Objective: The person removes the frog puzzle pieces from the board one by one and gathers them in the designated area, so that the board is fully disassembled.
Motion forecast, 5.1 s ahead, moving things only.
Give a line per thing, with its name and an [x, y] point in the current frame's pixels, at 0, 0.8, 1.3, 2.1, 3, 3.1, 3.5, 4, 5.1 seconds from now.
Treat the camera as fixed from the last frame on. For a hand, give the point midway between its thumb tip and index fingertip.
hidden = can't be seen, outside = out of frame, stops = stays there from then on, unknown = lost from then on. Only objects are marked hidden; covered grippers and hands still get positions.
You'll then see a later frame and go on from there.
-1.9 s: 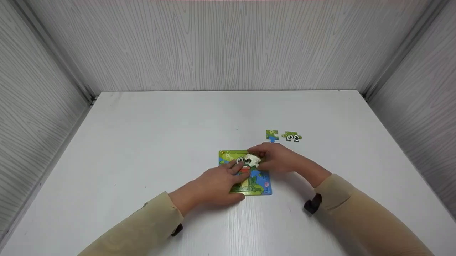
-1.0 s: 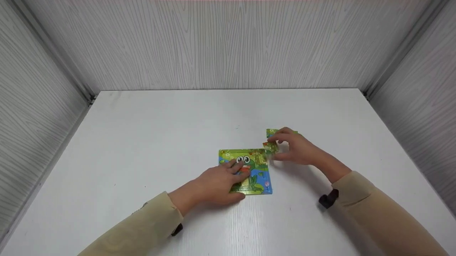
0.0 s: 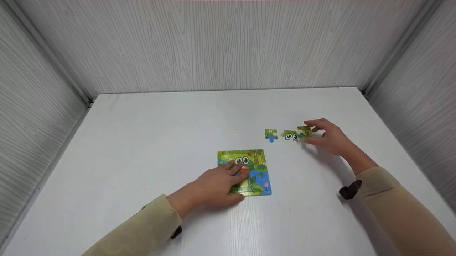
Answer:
left hand: [243, 181] [243, 181] [243, 180] [243, 181] [244, 176] [244, 175] [235, 166] [221, 166] [221, 167]
right hand: [301, 128] [307, 131] [307, 132] [307, 131] [292, 129] [287, 130] [266, 138] [240, 152] [231, 167]

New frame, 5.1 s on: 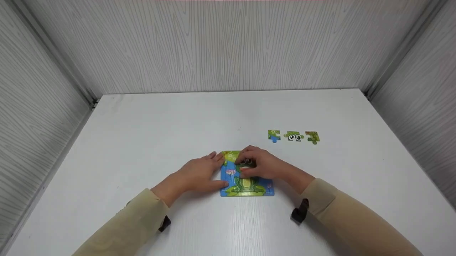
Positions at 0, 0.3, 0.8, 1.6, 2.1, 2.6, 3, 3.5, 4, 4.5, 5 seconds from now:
blue puzzle piece with pink lotus: [231, 173] [231, 173] [231, 173] [231, 172] [231, 171] [231, 171] [231, 171] [231, 170] [232, 164] [232, 158] [246, 146]
right hand: [234, 167] [235, 168] [235, 168] [235, 168] [234, 166] [235, 166] [235, 166] [234, 166] [236, 161] [237, 155] [250, 143]

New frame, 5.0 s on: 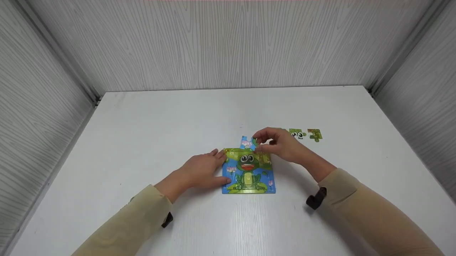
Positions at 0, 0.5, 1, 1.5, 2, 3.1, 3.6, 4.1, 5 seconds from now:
blue puzzle piece with pink lotus: [248, 144] [274, 140] [280, 146] stops
right hand: [252, 140] [277, 136] [283, 142] [282, 144] [282, 145] [281, 145] [281, 144] [278, 141] [247, 159]

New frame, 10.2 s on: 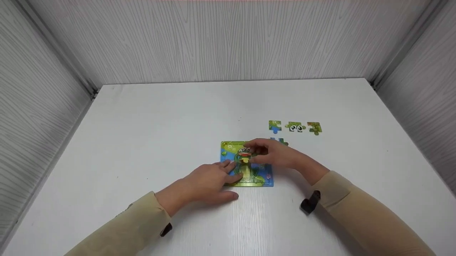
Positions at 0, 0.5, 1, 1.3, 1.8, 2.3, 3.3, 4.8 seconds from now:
frog mouth puzzle piece: [245, 155] [250, 144] [279, 137] [292, 138] [299, 141] stops
right hand: [243, 150] [250, 140] [279, 135] [293, 136] [301, 140] [301, 141] [300, 140] [255, 150]

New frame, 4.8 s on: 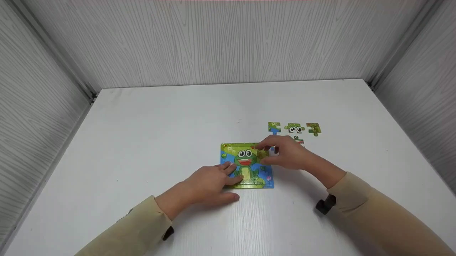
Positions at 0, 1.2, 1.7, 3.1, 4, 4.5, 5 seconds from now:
blue and green edge puzzle piece: [261, 166] [261, 166] [261, 166] [259, 164] [259, 164] [260, 158] [277, 147]
right hand: [255, 152] [251, 162] [252, 162] [252, 161] [253, 161] [255, 154] [272, 144]

